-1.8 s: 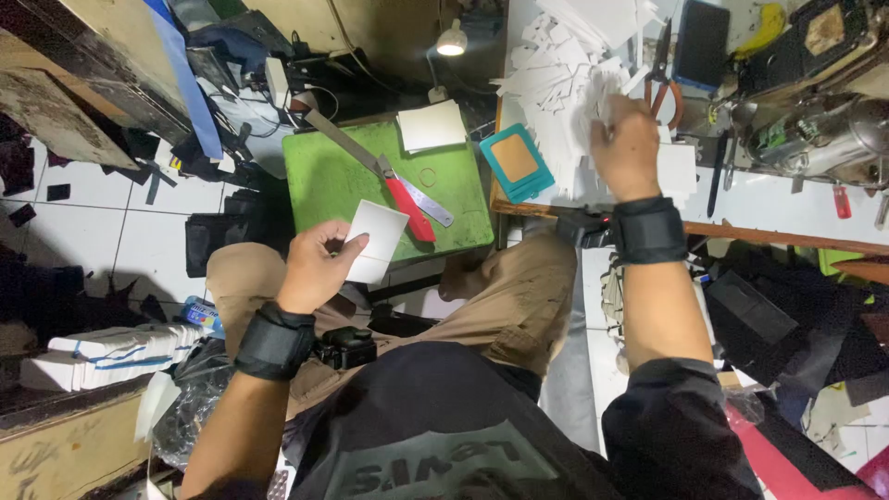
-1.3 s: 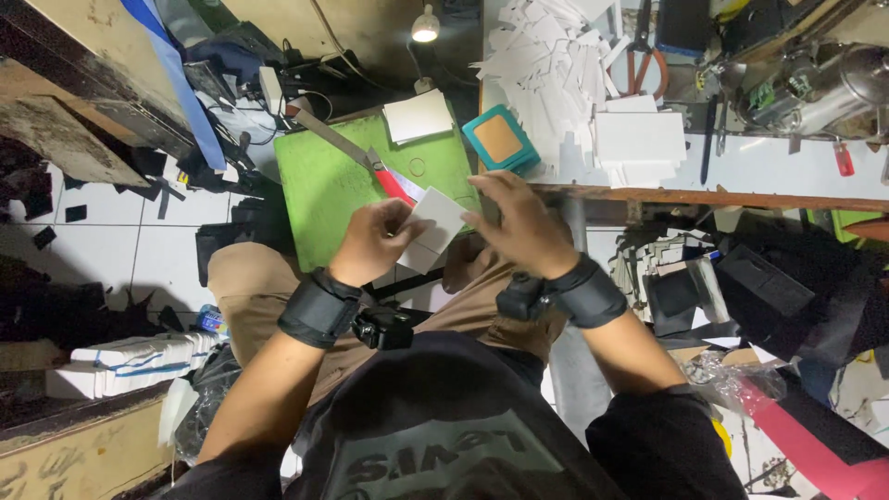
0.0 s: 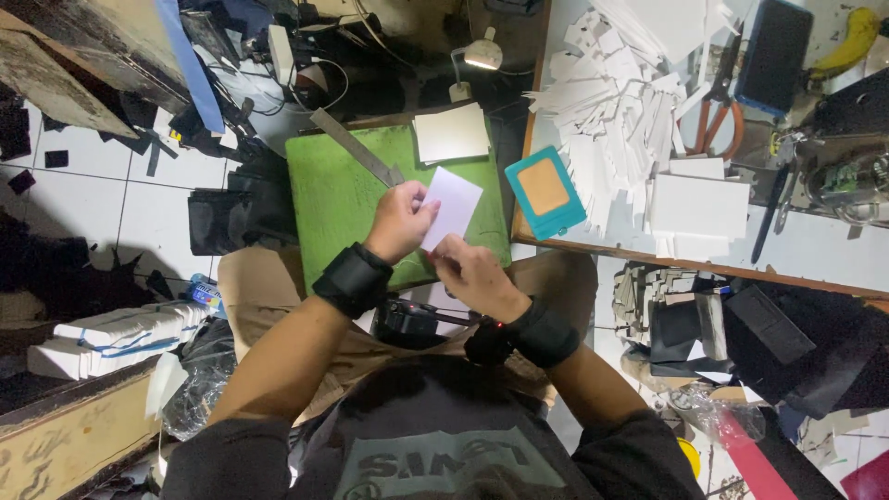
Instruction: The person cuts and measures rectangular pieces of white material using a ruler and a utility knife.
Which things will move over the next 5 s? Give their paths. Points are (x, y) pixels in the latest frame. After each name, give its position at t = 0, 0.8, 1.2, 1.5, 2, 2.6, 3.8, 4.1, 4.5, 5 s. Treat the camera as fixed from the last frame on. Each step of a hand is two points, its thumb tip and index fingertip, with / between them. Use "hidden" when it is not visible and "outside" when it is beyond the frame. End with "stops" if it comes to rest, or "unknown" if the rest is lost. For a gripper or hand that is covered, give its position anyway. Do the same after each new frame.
small stack of trimmed white cards: (449, 210) (451, 146) (455, 129) (448, 129) (450, 134) (442, 137) stops
rubber-banded stack of white cards: (699, 206) (699, 206) (699, 206) (695, 217) (698, 220) (693, 215) (391, 238) (392, 237) (384, 241) (379, 243)
white template card: (449, 210) (450, 146) (450, 128) (444, 128) (442, 134) (403, 184) (396, 243) (395, 242) (388, 246) hidden
red utility knife: (419, 231) (419, 231) (419, 231) (419, 231) (419, 231) (419, 231) (419, 231) (419, 231) (410, 214) (433, 207)
yellow rubber band: (435, 254) (402, 260) (382, 263) hidden hidden hidden hidden hidden hidden hidden
left hand: (435, 203)/(430, 209) (445, 135)/(439, 126) (439, 160)/(430, 114) (430, 166)/(421, 118) (434, 169)/(426, 115) (405, 218)/(385, 161) (373, 252)/(371, 245) (371, 254)/(373, 241) (367, 258)/(368, 242) (361, 258)/(353, 242)
right hand: (439, 260)/(440, 256) (483, 292)/(482, 280) (680, 248)/(731, 235) (694, 230)/(750, 221) (692, 232)/(752, 226) (722, 223)/(748, 221) (424, 238)/(427, 230) (433, 242)/(428, 221) (449, 236)/(437, 204) (425, 253)/(423, 209)

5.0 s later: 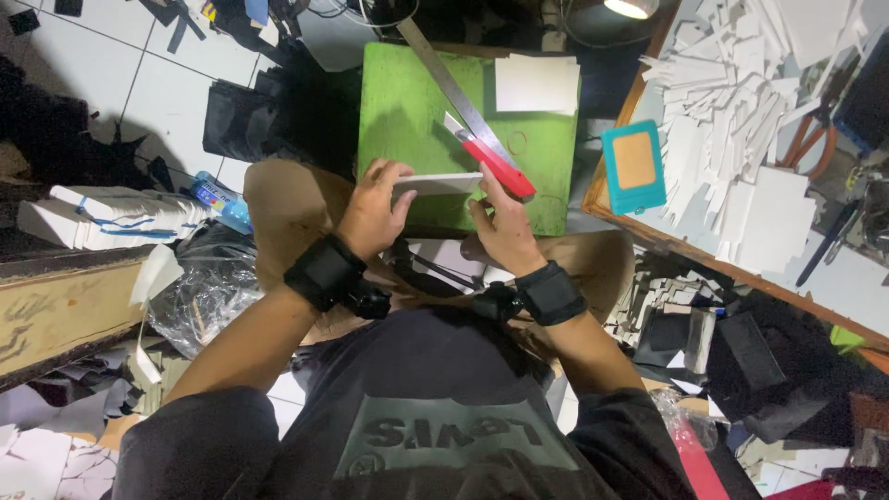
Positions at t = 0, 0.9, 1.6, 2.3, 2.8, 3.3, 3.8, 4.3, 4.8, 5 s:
left hand: (411, 193)/(408, 174) (404, 195)/(399, 176) (398, 196)/(402, 183) (422, 197)/(423, 182) (410, 197)/(410, 178) (407, 198)/(403, 172) (412, 201)/(409, 183) (427, 199)/(429, 183) (421, 193)/(423, 188) (421, 193)/(423, 189)

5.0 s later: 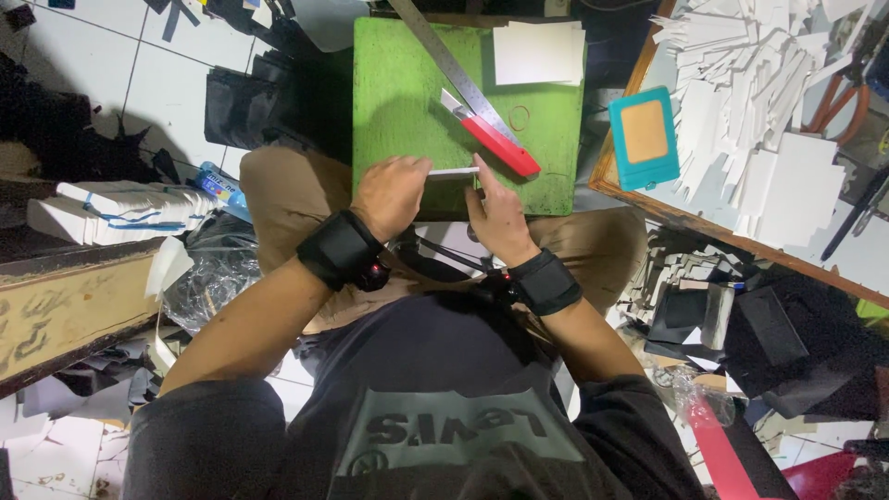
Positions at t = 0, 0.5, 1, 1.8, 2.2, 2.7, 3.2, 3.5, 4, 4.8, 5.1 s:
rubber-banded stack of white cards: (439, 172) (439, 170) (439, 172) (439, 171) (444, 171) (455, 176) (455, 153) (458, 148) (461, 149) stops
white template card: hidden hidden hidden hidden hidden (452, 179) (454, 157) (457, 153) (459, 154) stops
left hand: (419, 178)/(421, 174) (420, 178)/(421, 172) (416, 182)/(422, 175) (416, 183)/(423, 174) (418, 180)/(426, 172) (439, 179)/(446, 169) (439, 156)/(437, 124) (437, 152)/(432, 140) (443, 156)/(436, 137) (451, 160)/(439, 104) (451, 159)/(437, 104)
right hand: (470, 191)/(476, 152) (470, 192)/(480, 150) (471, 193)/(477, 153) (474, 192)/(475, 153) (477, 175)/(506, 136) (461, 184)/(484, 154) (472, 174)/(467, 171) (471, 175)/(464, 172) (486, 151)/(486, 137) (489, 153)/(504, 114) (489, 158)/(507, 120)

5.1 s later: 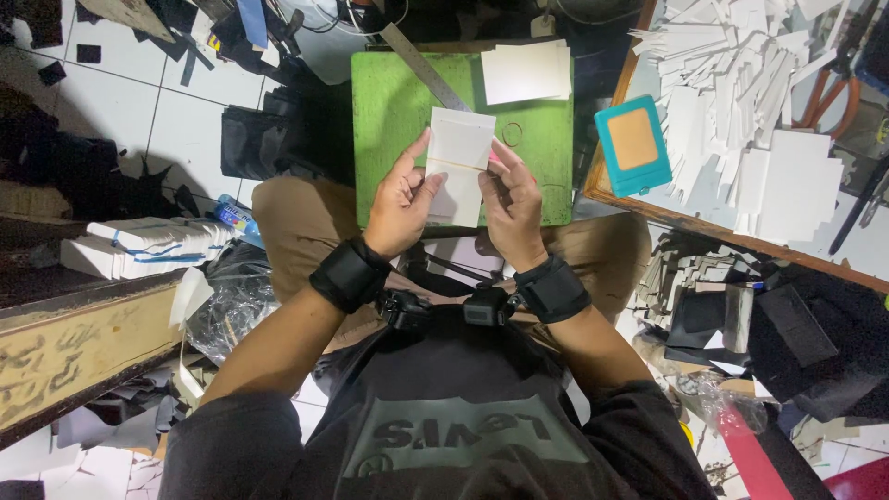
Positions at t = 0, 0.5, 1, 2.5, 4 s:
left hand: (443, 179)/(427, 129) (441, 178)/(425, 128) (430, 175)/(428, 129) (437, 198)/(442, 151) (440, 181)/(425, 128)

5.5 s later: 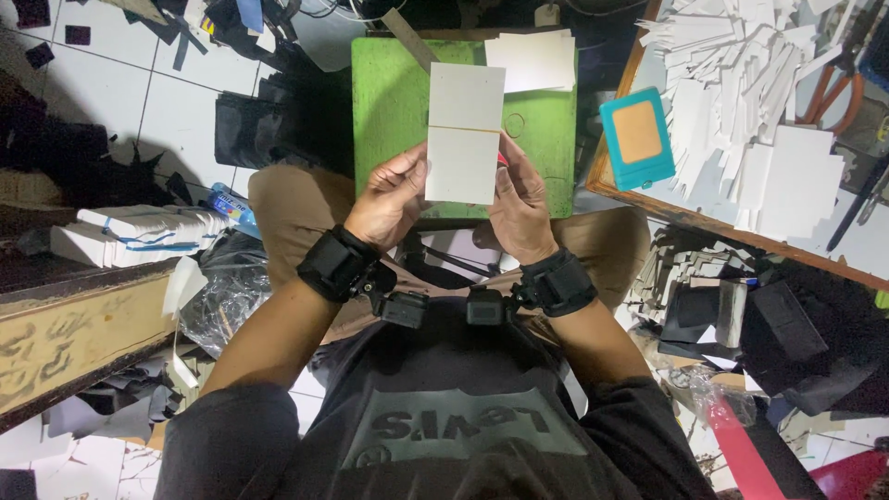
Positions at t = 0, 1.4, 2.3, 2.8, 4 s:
rubber-banded stack of white cards: (464, 132) (420, 150) (382, 155) stops
white template card: hidden (419, 155) (388, 158) stops
red utility knife: (501, 158) (501, 158) (467, 137) (480, 140) (491, 152)
steel ruler: (422, 56) (422, 56) (422, 56) (418, 81) (418, 77)
left hand: (423, 165)/(439, 138) (386, 163)/(400, 150) (409, 187)/(401, 122) (413, 185)/(405, 141) (414, 184)/(407, 150)
right hand: (500, 171)/(497, 128) (476, 175)/(474, 145) (482, 174)/(489, 134) (492, 167)/(503, 140) (500, 176)/(513, 159)

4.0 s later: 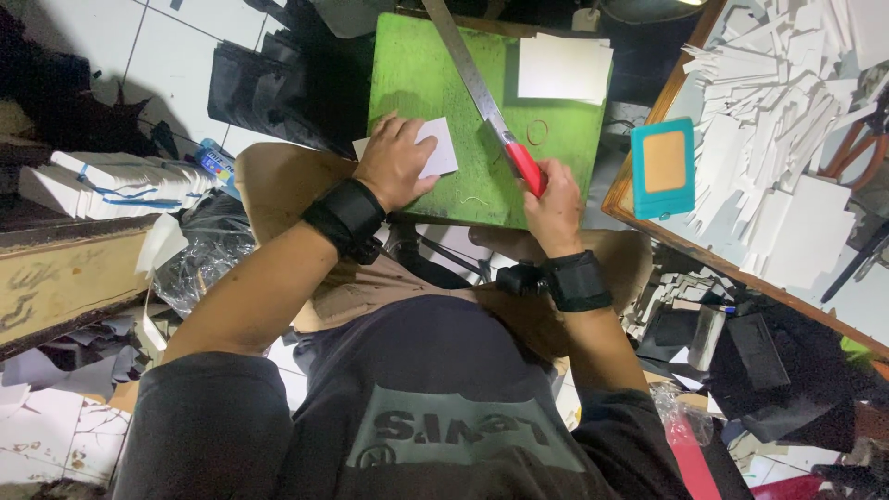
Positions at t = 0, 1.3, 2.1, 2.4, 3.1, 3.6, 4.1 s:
red utility knife: (522, 162) (518, 173) (513, 181) (497, 194) (464, 232) (457, 236) (456, 236)
steel ruler: (479, 92) (477, 96) (477, 105) (449, 117) (429, 127) stops
right hand: (522, 183)/(538, 167) (520, 194)/(532, 180) (512, 196)/(520, 185) (489, 211)/(497, 198) (462, 248)/(470, 193) (461, 252)/(461, 196) (460, 249)/(462, 197)

